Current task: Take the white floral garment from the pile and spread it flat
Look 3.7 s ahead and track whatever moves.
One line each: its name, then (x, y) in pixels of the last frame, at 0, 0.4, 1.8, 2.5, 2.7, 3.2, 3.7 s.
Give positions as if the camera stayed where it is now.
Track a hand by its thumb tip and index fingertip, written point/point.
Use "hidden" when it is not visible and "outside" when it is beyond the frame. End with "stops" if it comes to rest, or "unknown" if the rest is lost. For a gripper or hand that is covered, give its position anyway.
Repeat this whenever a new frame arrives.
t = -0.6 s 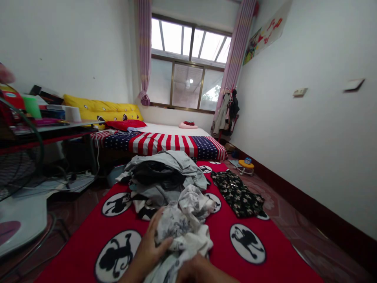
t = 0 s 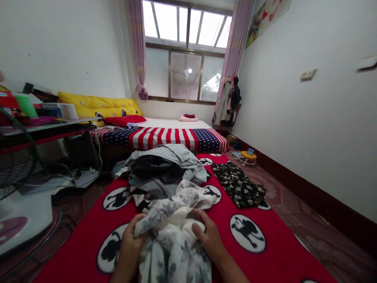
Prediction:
white floral garment: (173, 232) (155, 236) (169, 237) (168, 236) (169, 238) (171, 253) (169, 268)
left hand: (150, 227)/(147, 220) (96, 223)/(88, 218) (106, 222)/(102, 217) (163, 230)/(159, 205) (158, 236)/(162, 225) outside outside
right hand: (192, 227)/(192, 212) (206, 213)/(205, 216) (233, 206)/(234, 204) (194, 229)/(195, 242) (197, 223)/(195, 224) (202, 218)/(217, 196) (203, 246)/(201, 247)

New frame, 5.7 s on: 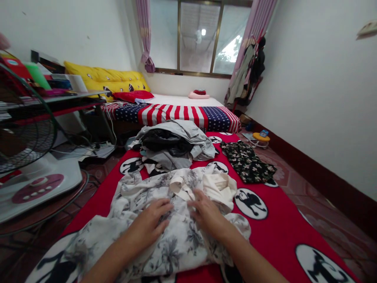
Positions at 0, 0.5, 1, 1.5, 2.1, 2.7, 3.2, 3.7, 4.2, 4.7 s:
white floral garment: (168, 226) (177, 233) (172, 229) (174, 228) (179, 224) (178, 219) (181, 219) (172, 215) (175, 215) (177, 214)
left hand: (167, 220)/(176, 209) (162, 240)/(171, 226) (143, 190)/(137, 182) (144, 188)/(142, 179) (147, 160)/(153, 157) (175, 192)/(174, 178) (177, 196)/(177, 182) (198, 229)/(203, 212) (142, 209)/(148, 199) (138, 185)/(136, 184)
right hand: (195, 211)/(188, 207) (227, 185)/(223, 181) (217, 194)/(218, 189) (271, 193)/(280, 185) (213, 164)/(214, 165) (219, 200)/(215, 195) (230, 189)/(235, 177) (239, 196)/(237, 191) (190, 195)/(189, 197) (190, 194)/(189, 196)

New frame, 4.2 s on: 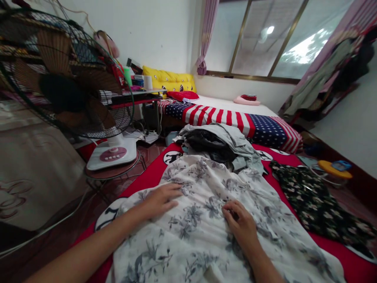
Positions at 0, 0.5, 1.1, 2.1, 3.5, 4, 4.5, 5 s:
white floral garment: (206, 224) (208, 223) (220, 244) (207, 227) (208, 224) (205, 223) (200, 222) (197, 221)
left hand: (177, 202)/(183, 195) (177, 178)/(175, 176) (182, 236)/(190, 227) (166, 153)/(169, 149) (202, 181)/(203, 165) (205, 192)/(205, 176) stops

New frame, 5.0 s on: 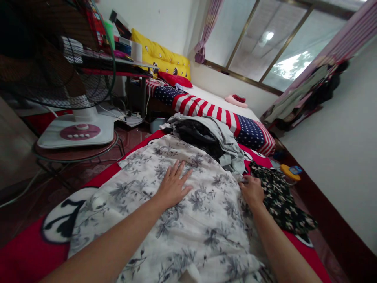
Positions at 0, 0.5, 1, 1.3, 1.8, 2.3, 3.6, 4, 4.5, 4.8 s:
white floral garment: (177, 214) (190, 213) (190, 213) (195, 211) (197, 211) (196, 211) (194, 212) stops
left hand: (191, 187)/(193, 170) (191, 187)/(191, 170) (123, 201)/(132, 189) (78, 215)/(72, 209) (138, 242)/(147, 222) (125, 228)/(130, 217) (150, 220)/(150, 206) (115, 176)/(119, 180) (149, 212)/(147, 205) (126, 182)/(124, 184)
right hand: (243, 179)/(246, 176) (208, 198)/(212, 185) stops

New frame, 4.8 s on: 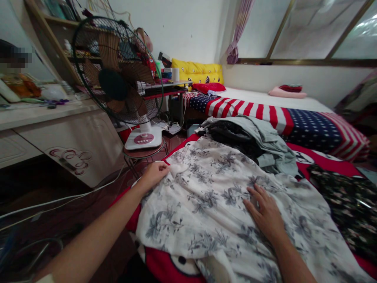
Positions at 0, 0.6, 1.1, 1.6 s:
white floral garment: (227, 208) (227, 208) (202, 218) (204, 204)
left hand: (171, 173)/(170, 175) (145, 201)/(149, 189) (168, 215)/(171, 205) outside
right hand: (246, 200)/(247, 190) (246, 200)/(247, 190) (323, 244)/(310, 227) outside

